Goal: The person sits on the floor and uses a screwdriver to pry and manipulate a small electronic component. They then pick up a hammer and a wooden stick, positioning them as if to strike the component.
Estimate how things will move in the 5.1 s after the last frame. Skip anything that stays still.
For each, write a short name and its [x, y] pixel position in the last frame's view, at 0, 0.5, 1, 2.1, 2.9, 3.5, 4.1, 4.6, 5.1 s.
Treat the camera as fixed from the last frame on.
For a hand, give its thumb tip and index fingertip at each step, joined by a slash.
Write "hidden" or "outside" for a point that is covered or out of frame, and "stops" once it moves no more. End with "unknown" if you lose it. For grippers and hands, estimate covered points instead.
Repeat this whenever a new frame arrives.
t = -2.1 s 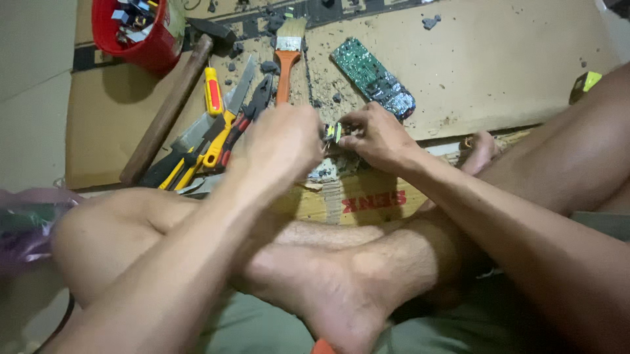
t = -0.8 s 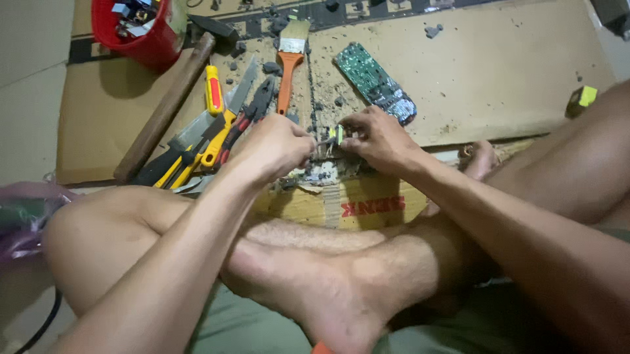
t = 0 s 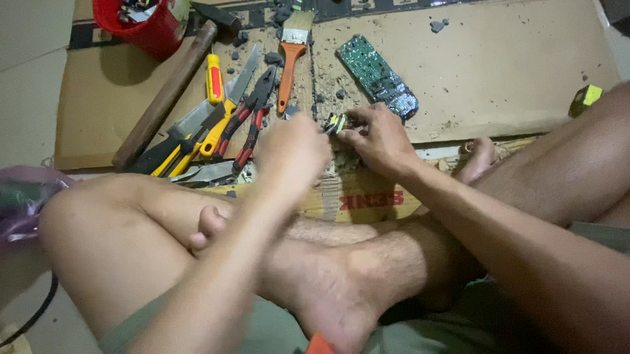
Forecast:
small black and yellow transformer: [338, 124] [343, 119] [349, 119] [339, 118] [341, 119] [341, 120] [356, 118] [344, 118] [340, 120]
left hand: [317, 136]/[317, 143] [335, 154]/[337, 162] [344, 147]/[338, 155] [343, 159]/[345, 161] [325, 145]/[332, 153] [330, 145]/[329, 153] [344, 141]/[341, 147] [337, 128]/[336, 131] [327, 132]/[321, 139]
right hand: [347, 132]/[347, 116] [350, 130]/[343, 116] [345, 131]/[345, 117] [347, 134]/[346, 121] [341, 130]/[352, 115] [338, 131]/[352, 117] [340, 131]/[349, 131] [337, 134]/[357, 123] [338, 135]/[350, 121]

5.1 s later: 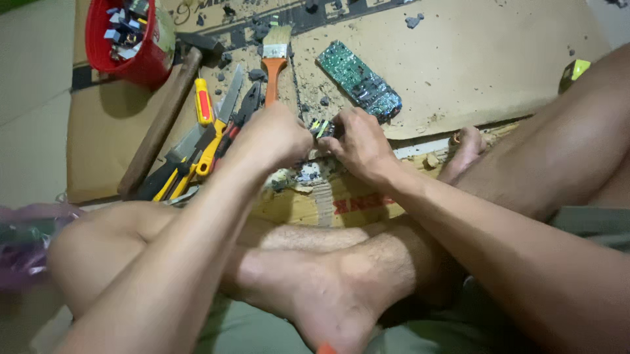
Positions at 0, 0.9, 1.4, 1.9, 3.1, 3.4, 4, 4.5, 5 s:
small black and yellow transformer: [322, 129] [316, 134] [318, 134] [320, 135] [321, 135] [320, 133] [317, 127] [314, 126] [310, 125]
left hand: [308, 143]/[304, 150] [301, 148]/[310, 155] [302, 144]/[312, 149] [293, 155]/[303, 155] [302, 138]/[295, 143] [327, 145]/[333, 147] [314, 163]/[319, 168] [311, 140]/[305, 137] [300, 153]/[304, 158]
right hand: [325, 143]/[336, 128] [325, 135]/[324, 130] [321, 169]/[320, 168] [329, 153]/[338, 125] [331, 142]/[322, 119] [339, 138]/[336, 131] [336, 139]/[334, 127] [335, 138]/[331, 123] [316, 142]/[326, 122]

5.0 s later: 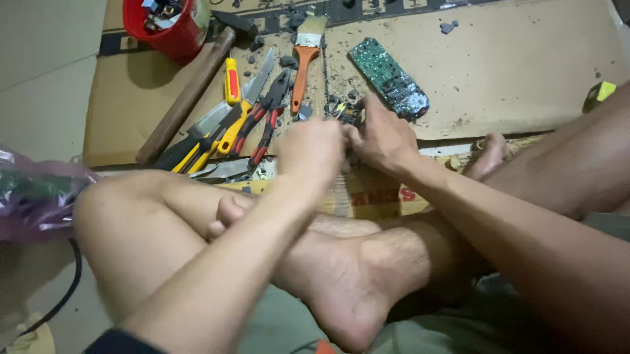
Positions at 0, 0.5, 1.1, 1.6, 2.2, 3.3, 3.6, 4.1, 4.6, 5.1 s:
small black and yellow transformer: [345, 111] [346, 110] [337, 118] [336, 116] [340, 115] [330, 119] [331, 126] [335, 126] [347, 115] [353, 130]
wooden-handled screwdriver: hidden [305, 128] [318, 138] [322, 120] hidden [287, 119] [288, 124] [294, 126] [315, 124] [326, 144]
left hand: [328, 139]/[330, 145] [305, 131]/[307, 125] [312, 144]/[322, 140] [313, 124]/[326, 135] [317, 137]/[315, 144] [318, 114]/[314, 127] [324, 132]/[306, 130] [324, 135]/[315, 135] [311, 129]/[320, 133] [321, 146]/[329, 145]
right hand: [345, 130]/[355, 113] [359, 122]/[357, 107] [345, 134]/[343, 112] [342, 129]/[342, 110] [335, 127]/[350, 118] [338, 137]/[343, 120] [341, 142]/[344, 122] [343, 145]/[346, 127] [357, 127]/[360, 113] [344, 143]/[358, 114]

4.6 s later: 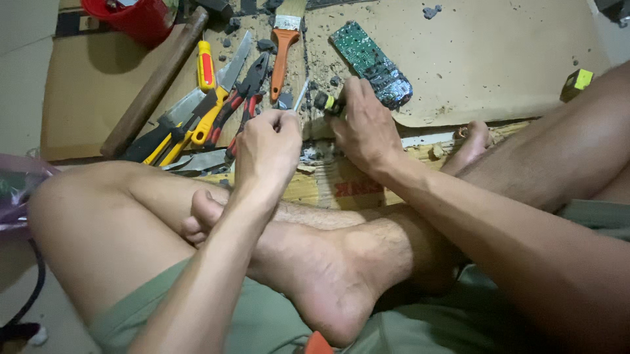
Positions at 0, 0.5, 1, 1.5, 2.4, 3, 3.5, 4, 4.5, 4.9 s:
small black and yellow transformer: [328, 102] [336, 119] [320, 115] [320, 113] [320, 114] [337, 109] [337, 117] stops
wooden-handled screwdriver: [294, 111] [307, 133] [303, 128] hidden hidden [298, 129] [309, 133] [317, 111] [314, 109] [319, 103]
left hand: [290, 117]/[300, 121] [301, 135]/[310, 134] [296, 129]/[302, 143] [309, 136]/[312, 147] [306, 133]/[309, 143] [292, 131]/[300, 125] [304, 140]/[308, 135] [304, 106]/[317, 115] [304, 116]/[316, 114] [309, 102]/[319, 104]
right hand: [339, 116]/[342, 100] [326, 132]/[340, 102] [321, 130]/[325, 106] [320, 128]/[323, 108] [317, 128]/[321, 109] [329, 118]/[342, 102] [341, 138]/[346, 104] [342, 127]/[336, 98] [344, 130]/[335, 103] [342, 128]/[334, 103]

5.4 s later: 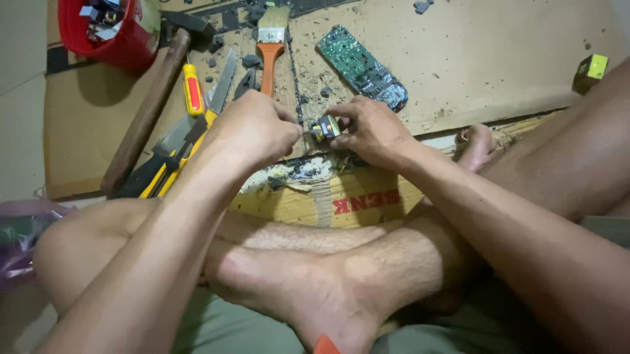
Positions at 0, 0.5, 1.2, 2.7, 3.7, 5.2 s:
small black and yellow transformer: [326, 128] [319, 137] hidden [281, 188] stops
wooden-handled screwdriver: [305, 132] [301, 123] [295, 112] [306, 86] [307, 94] [325, 89]
hammer with wooden handle: [154, 99] [154, 99] [159, 81] [262, 143] [202, 111] [216, 181]
left hand: [291, 135]/[304, 138] [306, 130]/[292, 132] [169, 94]/[175, 100] [279, 138]/[272, 152] [215, 180]/[176, 197] [213, 208]/[217, 226]
right hand: [335, 143]/[326, 115] [314, 147]/[303, 107] [290, 127]/[304, 118] [297, 110]/[308, 101] [303, 108]/[307, 93] [314, 122]/[330, 121]

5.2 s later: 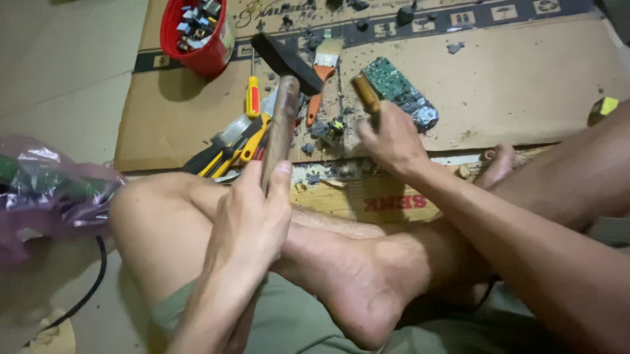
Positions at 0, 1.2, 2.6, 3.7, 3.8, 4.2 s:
wooden-handled screwdriver: [369, 100] [394, 75] [402, 74] [383, 86] [385, 86] [396, 86]
hammer with wooden handle: [276, 157] [278, 159] [289, 164] stops
left hand: [283, 165]/[276, 188] [281, 171]/[280, 194] [296, 175]/[281, 194] stops
right hand: [357, 126]/[369, 128] [382, 100]/[382, 101] [390, 88]/[387, 90] [372, 105]/[381, 102] [369, 103]/[380, 101] [371, 100]/[386, 96]

